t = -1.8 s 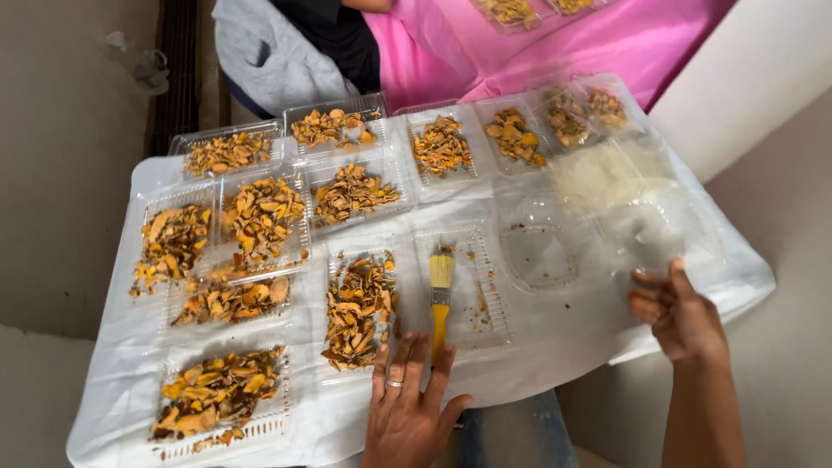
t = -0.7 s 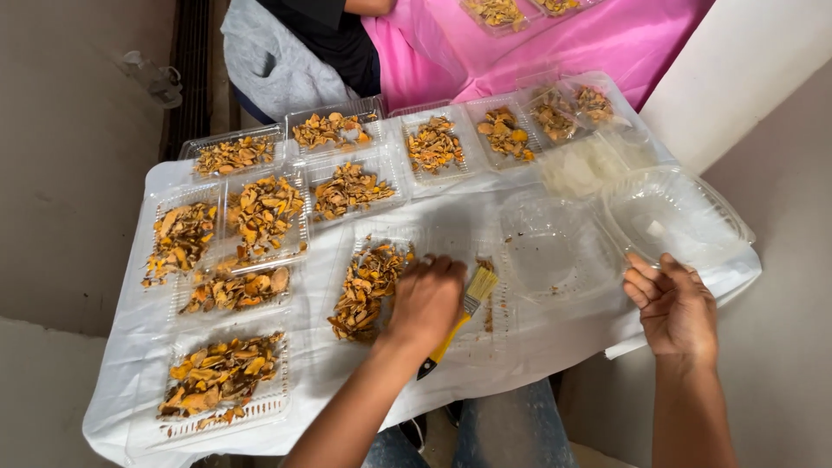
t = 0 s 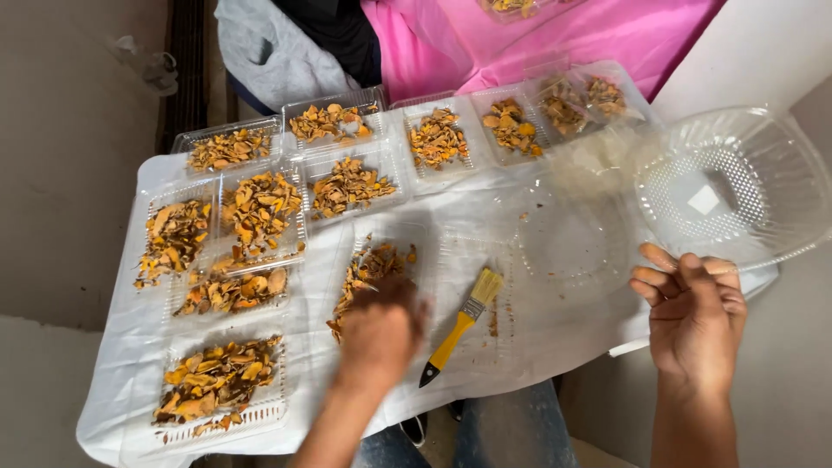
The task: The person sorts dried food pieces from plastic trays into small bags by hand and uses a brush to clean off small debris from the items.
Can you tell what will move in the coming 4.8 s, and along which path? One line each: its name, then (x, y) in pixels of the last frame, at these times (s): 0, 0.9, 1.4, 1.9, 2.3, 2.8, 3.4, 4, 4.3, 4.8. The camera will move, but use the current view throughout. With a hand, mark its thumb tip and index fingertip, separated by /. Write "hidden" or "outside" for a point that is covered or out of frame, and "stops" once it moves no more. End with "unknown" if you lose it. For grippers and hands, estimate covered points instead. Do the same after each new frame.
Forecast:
yellow-handled paintbrush: (463, 322) (403, 303) (410, 396) (446, 397) (349, 358) (369, 276) (402, 236) (446, 336) (464, 387) (465, 396)
rectangular clear clamshell tray of dried slices: (422, 294) (422, 294) (422, 294) (436, 321) (394, 309) (421, 306) (418, 289) stops
rounded clear clamshell container: (640, 208) (561, 303) (611, 245) (740, 211) (739, 223) (713, 241) (662, 236) (620, 233) stops
left hand: (407, 323)/(403, 327) (404, 322)/(386, 316) (428, 401)/(409, 398) (447, 408)/(443, 413) (343, 378)/(319, 317) (328, 298)/(360, 264) (348, 249)/(378, 234) (402, 327)/(418, 287) (427, 380)/(430, 370) (419, 391)/(430, 376)
right hand: (686, 258)/(697, 273) (602, 284)/(609, 285) (643, 268)/(657, 275) (722, 278)/(715, 284) (732, 289)/(727, 291) (735, 299)/(725, 305) (708, 274)/(696, 282) (694, 255)/(664, 278) (693, 258)/(665, 280) (681, 258)/(662, 276)

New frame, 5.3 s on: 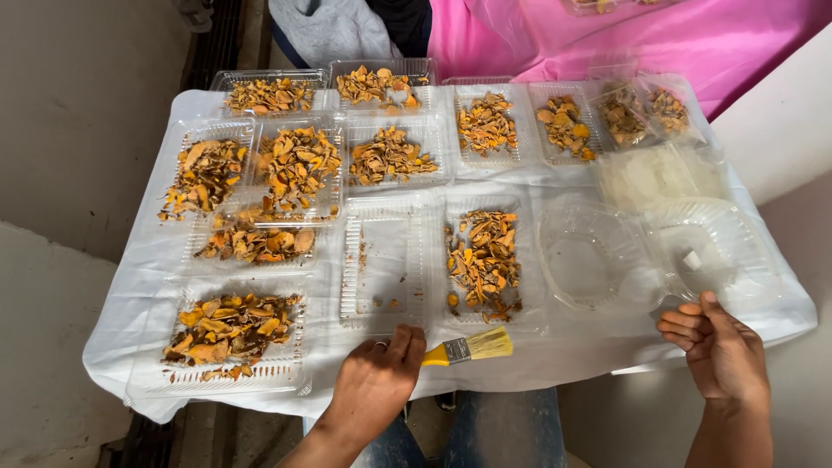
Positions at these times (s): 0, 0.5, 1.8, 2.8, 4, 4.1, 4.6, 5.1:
yellow-handled paintbrush: (445, 354) (399, 307) (433, 302) (479, 299) (434, 296) (433, 297) (424, 296) (423, 296)
dried orange slice: hidden hidden (498, 261) (522, 249) (598, 252) stops
left hand: (400, 347)/(413, 333) (400, 335)/(383, 301) (406, 346)/(411, 316) (468, 344)/(469, 322) (419, 336)/(417, 311) (420, 335)/(416, 309) (411, 336)/(405, 311) (411, 336)/(406, 312)
right hand: (705, 291)/(682, 309) (613, 306)/(614, 294) (515, 272)/(508, 262) (528, 267)/(529, 252) (493, 259)/(490, 260) (493, 256)/(490, 258) (498, 255)/(497, 260) (494, 255)/(500, 265)

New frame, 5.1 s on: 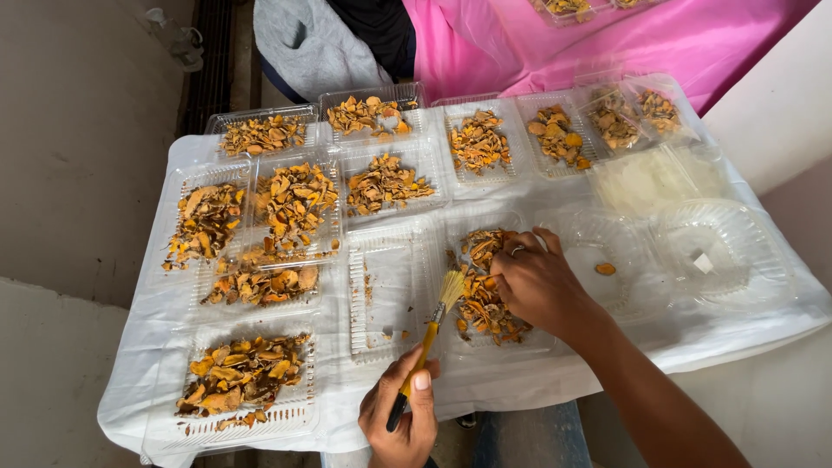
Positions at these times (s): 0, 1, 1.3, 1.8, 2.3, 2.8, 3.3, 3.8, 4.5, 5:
yellow-handled paintbrush: (432, 331) (444, 329) (438, 328) (428, 333) (457, 333) (465, 338) (473, 340) (481, 329) (427, 326) (431, 330)
dried orange slice: hidden (581, 260) (591, 269) (608, 283) stops
round dried orange slice: hidden (485, 284) (485, 284) (486, 275) (501, 270) (502, 269) (500, 265) (527, 258) (563, 272) (586, 281)
left hand: (423, 375)/(415, 349) (435, 368)/(433, 347) (424, 366)/(422, 344) (415, 379)/(412, 353) (453, 380)/(447, 353) (461, 387)/(456, 359) (470, 376)/(464, 354) (478, 373)/(473, 343) (431, 354)/(418, 338) (432, 360)/(421, 344)
right hand: (500, 276)/(506, 285) (582, 273)/(578, 267) (546, 278)/(539, 263) (497, 279)/(491, 270) (503, 288)/(496, 272) (512, 284)/(504, 262) (513, 282)/(508, 260) (539, 268)/(530, 261) (588, 283)/(578, 255) (490, 282)/(497, 284)

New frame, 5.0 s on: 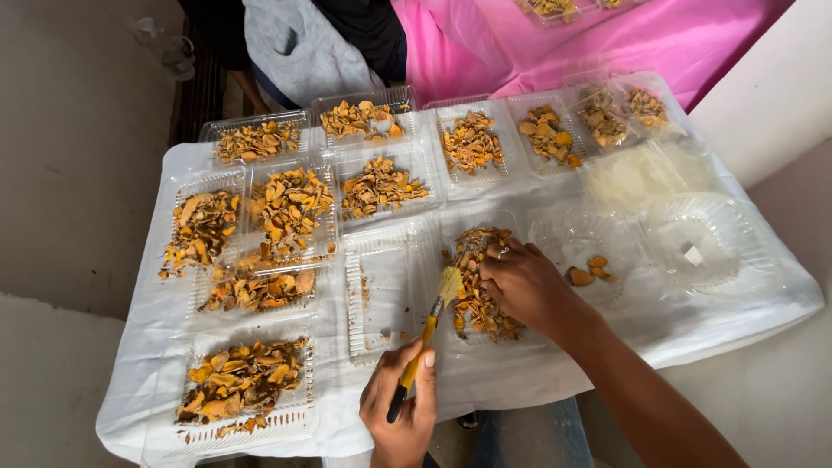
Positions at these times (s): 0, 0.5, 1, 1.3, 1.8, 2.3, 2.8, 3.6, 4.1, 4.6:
yellow-handled paintbrush: (429, 329) (453, 328) (468, 326) (468, 329) (435, 325) (441, 331) (468, 344) (428, 331) (433, 338) (457, 341)
dried orange slice: hidden (500, 258) (502, 264) (494, 270) (561, 265) hidden hidden hidden hidden hidden
dried orange slice: hidden hidden hidden hidden hidden (502, 290) (511, 272) hidden hidden hidden
dried orange slice: hidden hidden hidden hidden hidden hidden hidden hidden (487, 290) (522, 278)
left hand: (430, 358)/(419, 343) (454, 369)/(440, 348) (466, 358)/(462, 341) (465, 354)/(461, 339) (431, 351)/(425, 336) (437, 357)/(433, 340) (462, 378)/(457, 362) (419, 358)/(413, 343) (425, 370)/(420, 352) (451, 368)/(447, 359)
right hand: (486, 281)/(493, 283) (499, 272)/(498, 254) (505, 280)/(502, 257) (504, 284)/(497, 262) (559, 279)/(553, 258) (512, 296)/(508, 297) (519, 283)/(516, 275) (483, 303)/(491, 297) (495, 297)/(488, 287) (533, 288)/(531, 280)

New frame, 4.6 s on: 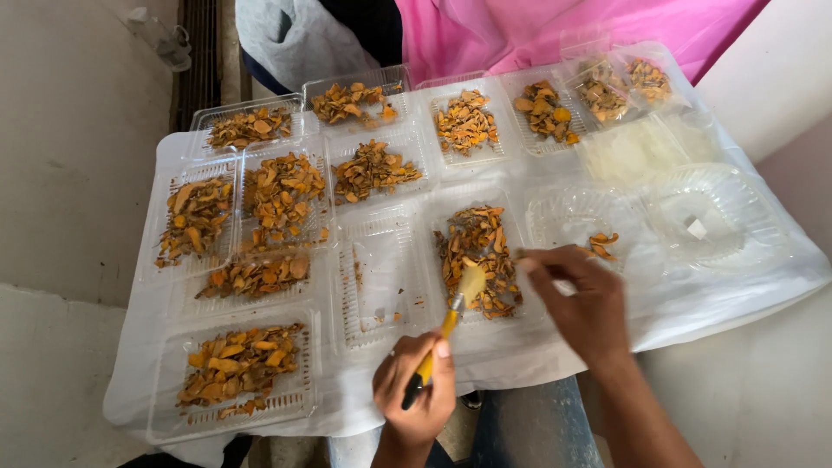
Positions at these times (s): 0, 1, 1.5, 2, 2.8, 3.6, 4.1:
yellow-handled paintbrush: (450, 322) (430, 314) (441, 319) (425, 307) (401, 319) (418, 315) (397, 323)
dried orange slice: hidden (475, 252) (495, 246) (544, 244) hidden hidden hidden
dried orange slice: hidden hidden hidden hidden (463, 258) (596, 243) hidden
left hand: (443, 349)/(440, 340) (423, 339)/(418, 327) (435, 351)/(429, 335) (421, 336)/(416, 322) (393, 349)/(391, 335) (414, 338)/(409, 327) (387, 354)/(384, 342)
right hand: (528, 267)/(526, 260) (481, 259)/(477, 253) (503, 251)/(497, 248) (552, 256)/(552, 250) (470, 262)/(466, 255) (601, 248)/(599, 240) (487, 253)/(447, 238)

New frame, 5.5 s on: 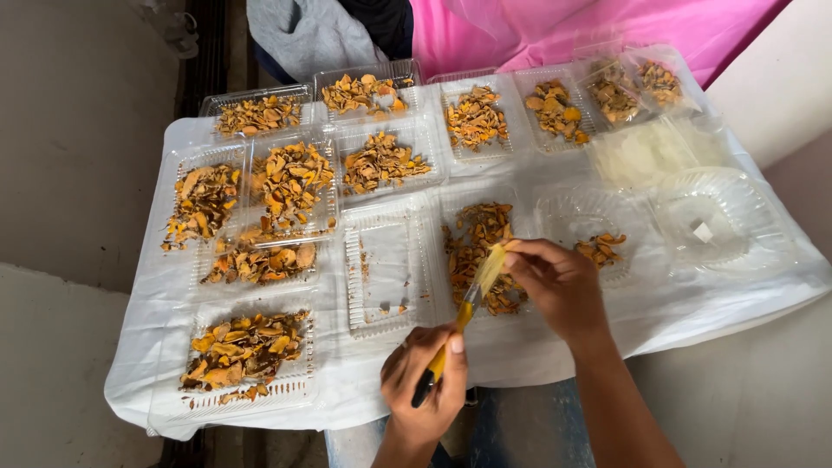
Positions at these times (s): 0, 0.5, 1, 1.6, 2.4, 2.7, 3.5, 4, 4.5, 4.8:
yellow-handled paintbrush: (464, 315) (415, 311) (412, 315) (445, 316) (422, 310) (411, 317) (421, 316) (434, 317) (479, 316) (437, 304)
dried orange slice: hidden hidden hidden (501, 246) (580, 242) hidden hidden hidden hidden hidden
dried orange slice: hidden hidden hidden hidden hidden hidden hidden (500, 241) (515, 247) (600, 241)
left hand: (455, 341)/(453, 335) (404, 338)/(400, 327) (403, 340)/(398, 327) (438, 343)/(435, 332) (411, 334)/(406, 323) (403, 342)/(398, 330) (413, 337)/(407, 329) (428, 341)/(422, 328) (473, 344)/(470, 334) (431, 326)/(427, 318)
right hand: (513, 262)/(511, 246) (540, 260)/(535, 247) (477, 261)/(475, 263) (505, 252)/(502, 242) (588, 243)/(583, 234) (527, 236)/(511, 225) (511, 249)/(510, 248) (505, 238)/(500, 235) (522, 251)/(519, 241) (600, 237)/(601, 235)

